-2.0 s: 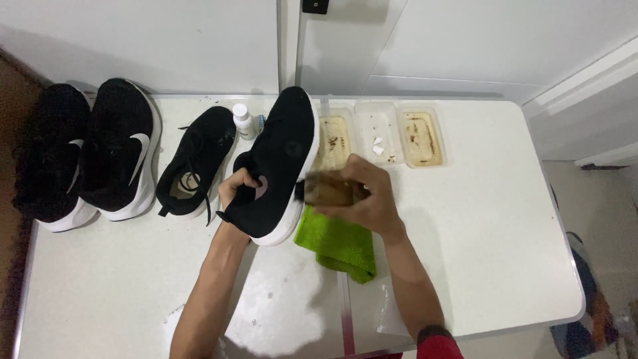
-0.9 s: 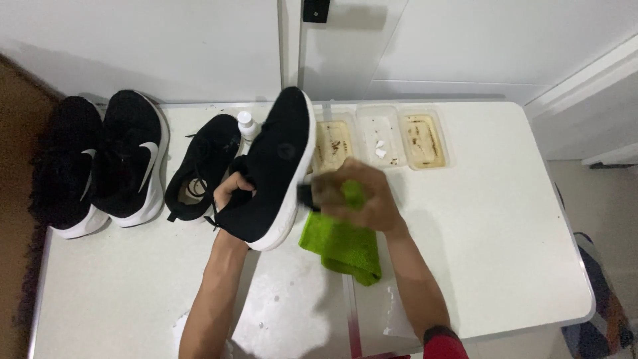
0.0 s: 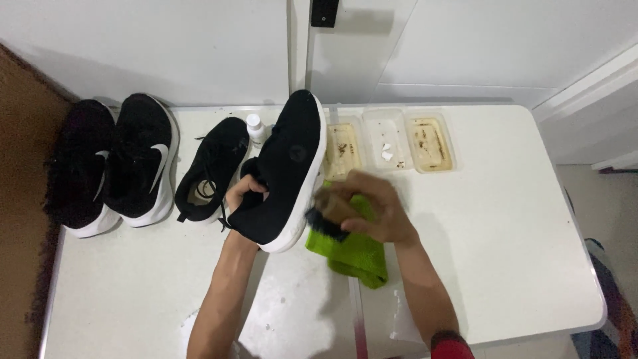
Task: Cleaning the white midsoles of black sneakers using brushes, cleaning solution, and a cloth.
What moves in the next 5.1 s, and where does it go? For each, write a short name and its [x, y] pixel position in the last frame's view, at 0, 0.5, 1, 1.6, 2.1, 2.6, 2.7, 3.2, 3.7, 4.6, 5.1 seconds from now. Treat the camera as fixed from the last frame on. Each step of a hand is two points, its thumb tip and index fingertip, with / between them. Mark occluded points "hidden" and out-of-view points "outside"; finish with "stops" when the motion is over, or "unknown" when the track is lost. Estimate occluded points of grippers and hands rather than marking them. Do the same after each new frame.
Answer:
black sneaker with white midsole: [284, 174] [282, 173] [285, 174] [275, 168] [270, 168] [278, 170] [279, 169] [287, 174] [277, 171] [294, 177] [291, 179]
wooden brush with black bristles: [330, 213] [322, 227] [335, 186] [387, 164] [395, 189] [388, 188] [389, 188] stops
green microfiber cloth: [350, 245] [350, 245] [350, 245] [350, 245] [350, 245] [350, 245] [350, 245] [344, 231] [354, 252] [353, 197] [329, 197]
left hand: [269, 187]/[259, 192] [272, 192]/[261, 192] [269, 186]/[263, 192] [271, 195]/[261, 186] [262, 199]/[249, 185] [266, 202]/[256, 193] [272, 192]/[268, 188] [266, 191]/[265, 195] [276, 187]/[269, 187] [269, 192]/[274, 197] [264, 190]/[273, 194]
right hand: [335, 226]/[328, 185] [323, 245]/[317, 200] [333, 207]/[345, 168] [376, 164]/[383, 144] [388, 203]/[390, 182] [385, 198]/[393, 174] [373, 199]/[369, 175] [340, 226]/[334, 191] [353, 261]/[324, 234] [351, 181]/[348, 176] [320, 208]/[306, 192]

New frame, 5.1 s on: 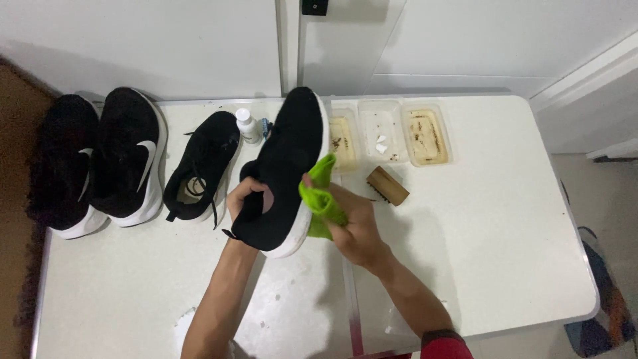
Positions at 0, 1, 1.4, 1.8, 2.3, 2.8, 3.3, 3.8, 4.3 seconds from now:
black sneaker with white midsole: [285, 174] [249, 152] [263, 157] [269, 160] [271, 161] [276, 161] [278, 166] [289, 187] [296, 180]
wooden brush with black bristles: [387, 185] [387, 183] [387, 183] [382, 173] [348, 146] [354, 144] [329, 211] [340, 195] [344, 192]
green microfiber cloth: [321, 199] [345, 223] stops
left hand: [257, 186]/[267, 189] [243, 184]/[235, 173] [237, 180]/[239, 169] [259, 191]/[261, 186] [250, 187]/[249, 185] [251, 177]/[262, 169] [257, 182]/[267, 183] [229, 157]/[253, 142] [311, 255]/[282, 204]
right hand: [315, 205]/[300, 189] [342, 187]/[343, 166] [378, 196]/[390, 178] [375, 192]/[386, 168] [340, 155]/[345, 135] [345, 154]/[357, 121] [325, 234]/[312, 185] [353, 202]/[329, 166] [362, 195]/[334, 155]

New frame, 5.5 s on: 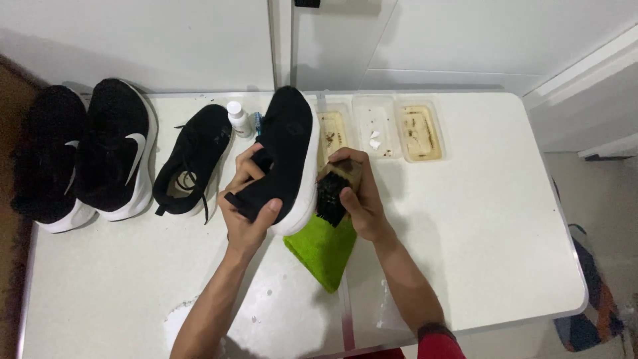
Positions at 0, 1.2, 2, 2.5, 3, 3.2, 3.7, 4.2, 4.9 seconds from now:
black sneaker with white midsole: [283, 162] [282, 154] [283, 155] [281, 153] [280, 152] [275, 149] stops
wooden brush with black bristles: [336, 189] [340, 192] [339, 175] [333, 212] [329, 183] [324, 210] [331, 173] [328, 173] [337, 163]
left hand: [282, 201]/[273, 207] [308, 235]/[272, 211] [306, 230]/[274, 208] [308, 225]/[273, 205] [306, 223]/[272, 204] [303, 219]/[270, 200] stops
right hand: [351, 187]/[337, 160] [343, 190]/[331, 162] [327, 178]/[330, 162] [337, 220]/[322, 204] [318, 194]/[313, 182] [321, 225]/[308, 209] [320, 185]/[316, 169] [325, 176]/[322, 152] [326, 165]/[327, 141]

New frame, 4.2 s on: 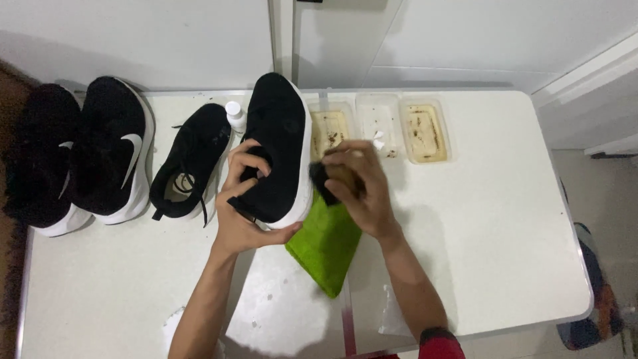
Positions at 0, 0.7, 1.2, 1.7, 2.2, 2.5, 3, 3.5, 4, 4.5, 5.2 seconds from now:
wooden brush with black bristles: [331, 179] [340, 169] [337, 147] [343, 145] [331, 210] [334, 183] [326, 201] [319, 213] [329, 194] [336, 173] [334, 181]
right hand: [327, 182]/[324, 158] [328, 171]/[330, 145] [334, 148]/[333, 126] [336, 149]/[337, 122] [334, 214]/[323, 179] [322, 192]/[323, 165] [322, 204]/[316, 173] [313, 232]/[306, 208] [320, 205]/[316, 179] [332, 172]/[334, 146] [329, 182]/[330, 158]

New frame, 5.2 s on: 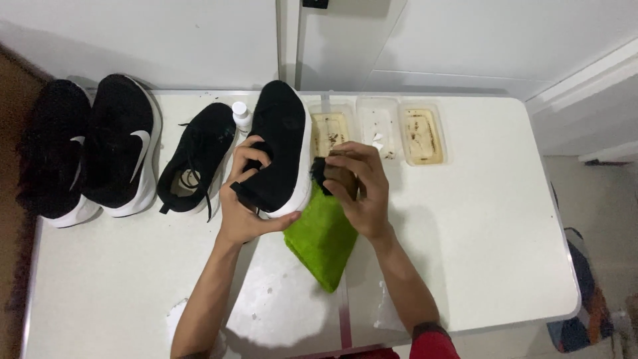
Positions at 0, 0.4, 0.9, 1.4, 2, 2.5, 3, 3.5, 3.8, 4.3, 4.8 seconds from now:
black sneaker with white midsole: [276, 151] [278, 152] [280, 152] [268, 159] [274, 171] [297, 172] [289, 163] [291, 161] [297, 161] [294, 159] [289, 159]
wooden brush with black bristles: [334, 177] [333, 210] [335, 182] [314, 191] [332, 186] [351, 187] [336, 202] [340, 188] [327, 216] [332, 212] [323, 216]
left hand: [302, 213]/[270, 194] [303, 217]/[273, 195] [299, 216]/[267, 196] [279, 186]/[259, 197] [256, 174]/[258, 180] [315, 252]/[285, 186] [310, 232]/[280, 189] [313, 226]/[291, 189] [320, 224]/[301, 188] [319, 227]/[301, 188] [315, 216]/[298, 189]
right hand: [329, 178]/[330, 155] [317, 221]/[324, 197] [322, 185]/[327, 169] [315, 208]/[311, 181] [320, 241]/[348, 183] [321, 220]/[371, 191] [340, 248]/[323, 227] [347, 229]/[323, 209] [317, 272]/[300, 262] [327, 259]/[308, 249] [315, 265]/[300, 258]

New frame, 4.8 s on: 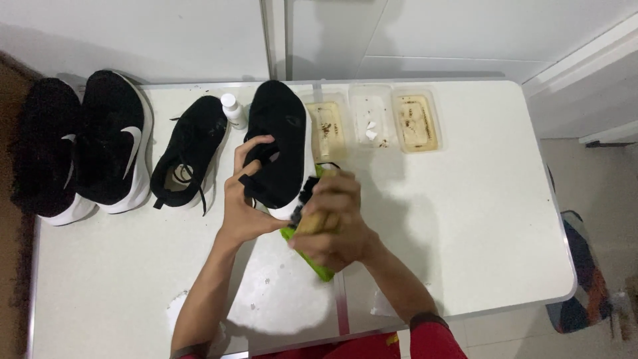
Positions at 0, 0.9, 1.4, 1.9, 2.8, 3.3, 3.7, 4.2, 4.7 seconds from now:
black sneaker with white midsole: [277, 151] [289, 159] [285, 152] [276, 151] [269, 150] [259, 145] [263, 148] [268, 149] [271, 148]
wooden brush with black bristles: [312, 206] [335, 169] [326, 179] [322, 189] [318, 193] [331, 186] [331, 182] [331, 187] [321, 208]
left hand: [305, 207]/[287, 180] [313, 229]/[295, 182] [312, 212]/[292, 176] [307, 213]/[283, 171] [302, 206]/[269, 168] [297, 202]/[262, 165] [298, 211]/[266, 176] [302, 210]/[272, 173] [303, 206]/[282, 169]
right hand: [304, 254]/[290, 248] [338, 194]/[326, 178] [328, 221]/[313, 197] [315, 238]/[305, 225] [304, 235]/[299, 224] [327, 211]/[331, 152] [314, 188]/[330, 155] [315, 190]/[325, 162] [314, 219]/[312, 181]

